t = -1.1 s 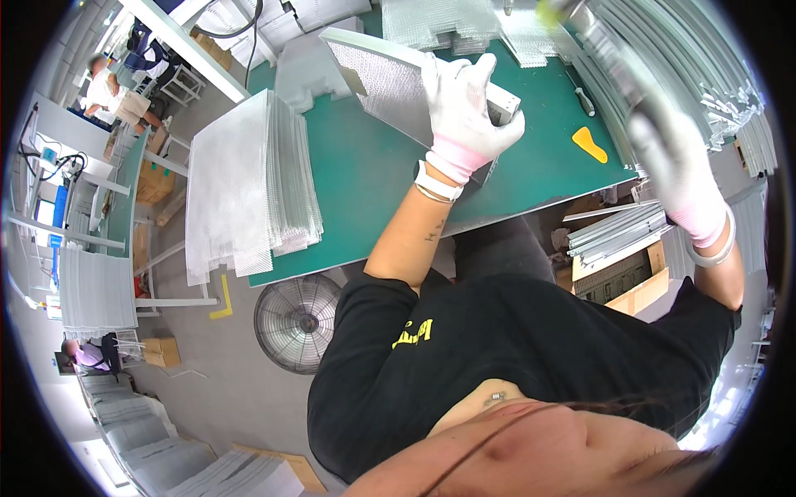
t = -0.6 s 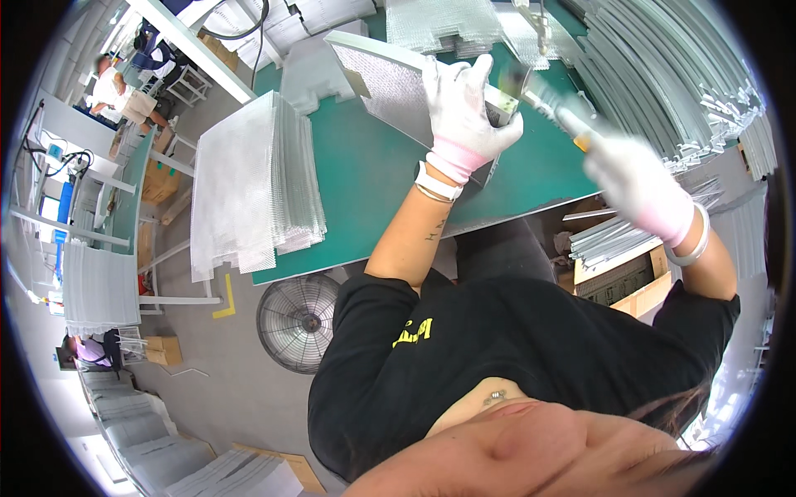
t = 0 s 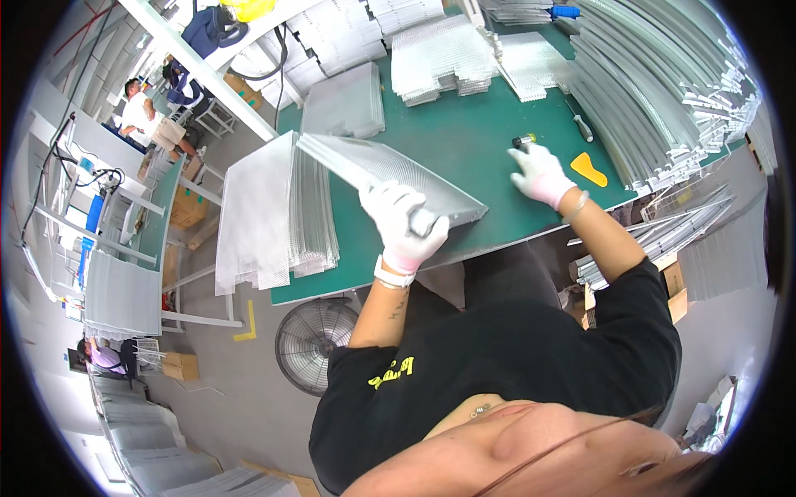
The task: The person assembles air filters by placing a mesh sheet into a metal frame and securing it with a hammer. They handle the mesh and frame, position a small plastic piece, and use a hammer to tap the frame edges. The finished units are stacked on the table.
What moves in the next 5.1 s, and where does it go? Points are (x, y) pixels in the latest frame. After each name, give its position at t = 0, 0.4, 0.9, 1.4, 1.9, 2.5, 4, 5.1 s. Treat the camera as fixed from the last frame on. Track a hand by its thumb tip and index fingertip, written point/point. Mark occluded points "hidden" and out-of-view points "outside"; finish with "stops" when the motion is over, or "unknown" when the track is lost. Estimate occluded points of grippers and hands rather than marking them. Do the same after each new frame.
metal-framed mesh filter: (396, 176) (413, 211) (471, 176) (446, 221) (434, 243) (433, 200) (437, 195) (437, 195)
left hand: (442, 217)/(424, 198) (313, 256)/(324, 228) (362, 273)/(393, 241) (432, 269)/(430, 257) (372, 254)/(380, 249) (393, 213)/(380, 201) (317, 390)/(321, 383) (304, 387)/(309, 379)
right hand: (517, 175)/(513, 152) (454, 196)/(436, 203) (512, 182)/(515, 160) (443, 266)/(431, 263) (533, 238)/(511, 233) (492, 196)/(490, 182) (402, 318)/(413, 316) (399, 372)/(411, 371)

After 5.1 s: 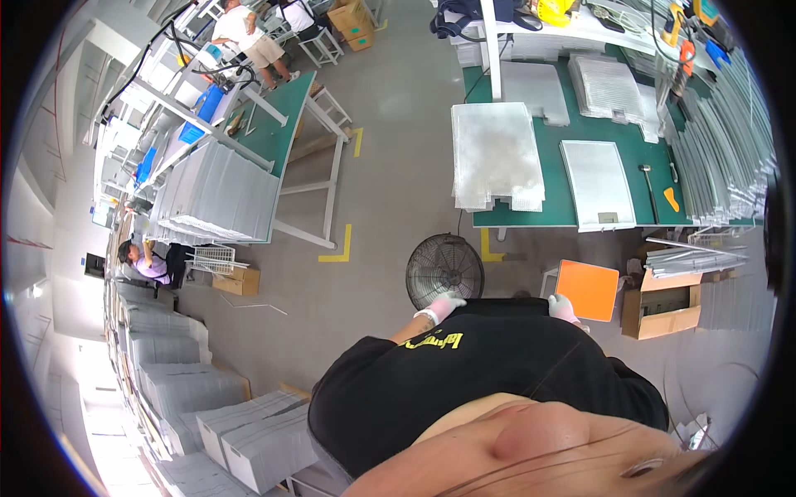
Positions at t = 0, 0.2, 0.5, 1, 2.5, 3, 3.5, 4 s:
left hand: (464, 303)/(464, 298) (475, 295)/(478, 288) (485, 315)/(490, 312) (507, 357)/(507, 351) unknown
right hand: (549, 294)/(551, 297) (561, 297)/(561, 300) (574, 327)/(574, 329) (610, 396)/(606, 395) unknown

